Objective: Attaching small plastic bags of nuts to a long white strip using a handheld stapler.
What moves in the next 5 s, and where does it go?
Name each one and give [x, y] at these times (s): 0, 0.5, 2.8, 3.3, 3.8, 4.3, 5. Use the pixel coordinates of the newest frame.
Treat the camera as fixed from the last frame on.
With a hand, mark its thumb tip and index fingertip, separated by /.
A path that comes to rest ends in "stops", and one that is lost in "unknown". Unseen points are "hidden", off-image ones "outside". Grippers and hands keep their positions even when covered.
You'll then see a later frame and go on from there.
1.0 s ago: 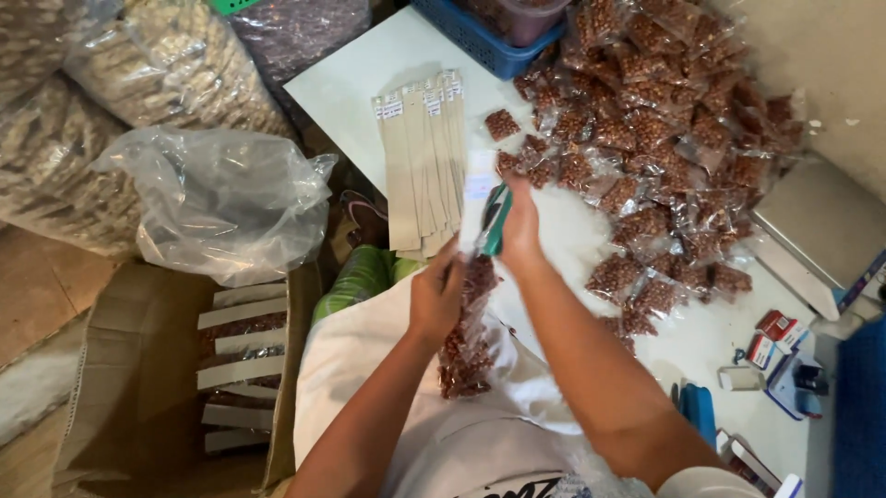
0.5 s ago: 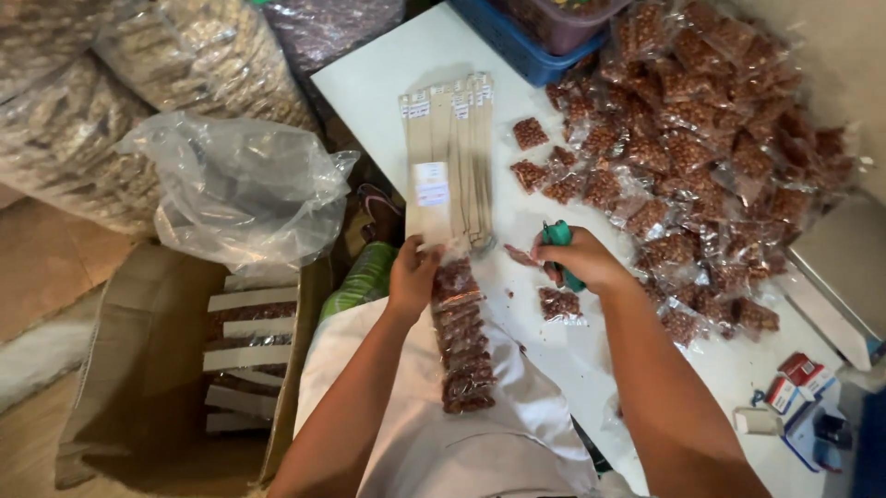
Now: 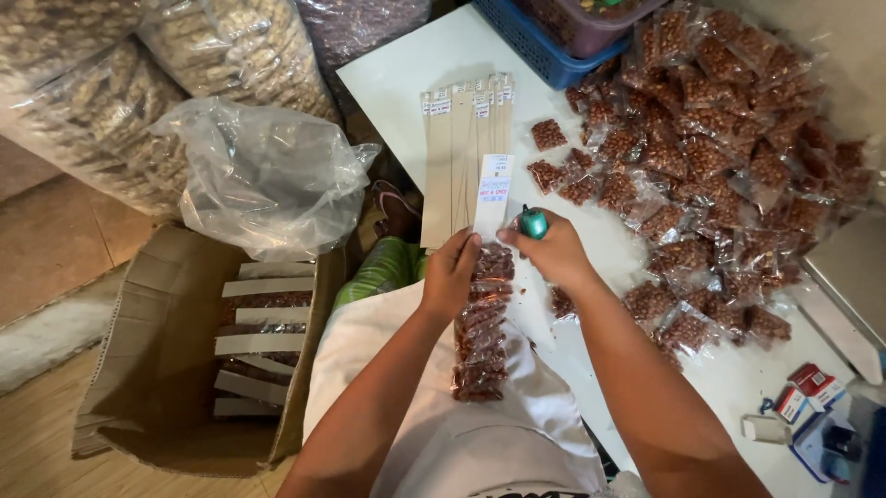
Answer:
green handheld stapler: [532, 224] [517, 225] [667, 252] [630, 260] [554, 181] [606, 302] [579, 284]
white strip filled with nut bags: [486, 277] [494, 288] [323, 263] [256, 317] stops
long white labeled strip: [436, 166] [436, 166] [436, 166] [436, 166] [436, 166] [494, 141] [543, 192]
small bag of nuts: [544, 174] [544, 174] [544, 174] [544, 174] [546, 177] [583, 308] [538, 295]
small bag of nuts: [548, 134] [548, 134] [548, 134] [548, 134] [548, 134] [581, 258] hidden
left hand: [480, 241]/[483, 232] [494, 264]/[495, 225] [231, 302]/[236, 290] [357, 265]/[356, 253] [436, 240]/[422, 239] [428, 237]/[420, 234] [458, 279]/[455, 276]
right hand: [507, 233]/[514, 232] [552, 196]/[532, 183] [669, 218]/[663, 217] [614, 239]/[623, 244] [546, 196]/[547, 159] [600, 312]/[601, 273] [557, 302]/[566, 287]

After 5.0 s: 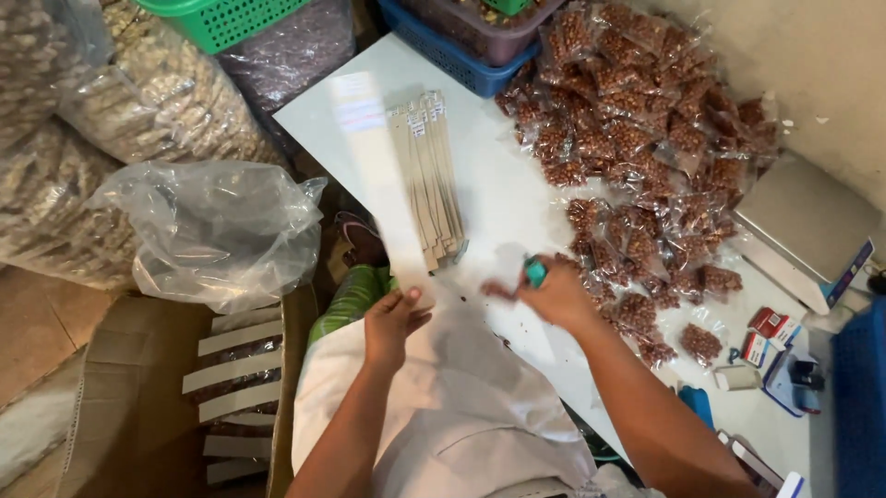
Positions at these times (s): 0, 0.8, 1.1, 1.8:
green handheld stapler: [534, 273] [510, 283] [486, 266] [582, 279]
long white labeled strip: [383, 187] [429, 185] [413, 182] [415, 206]
small bag of nuts: [498, 290] [469, 325] [463, 315] [451, 315]
left hand: [419, 290]/[417, 288] [451, 295]/[454, 282] [446, 295]/[444, 275] [429, 282]/[434, 272]
right hand: [517, 294]/[523, 278] [474, 296]/[488, 288] [492, 214]/[479, 244] [557, 297]/[577, 297]

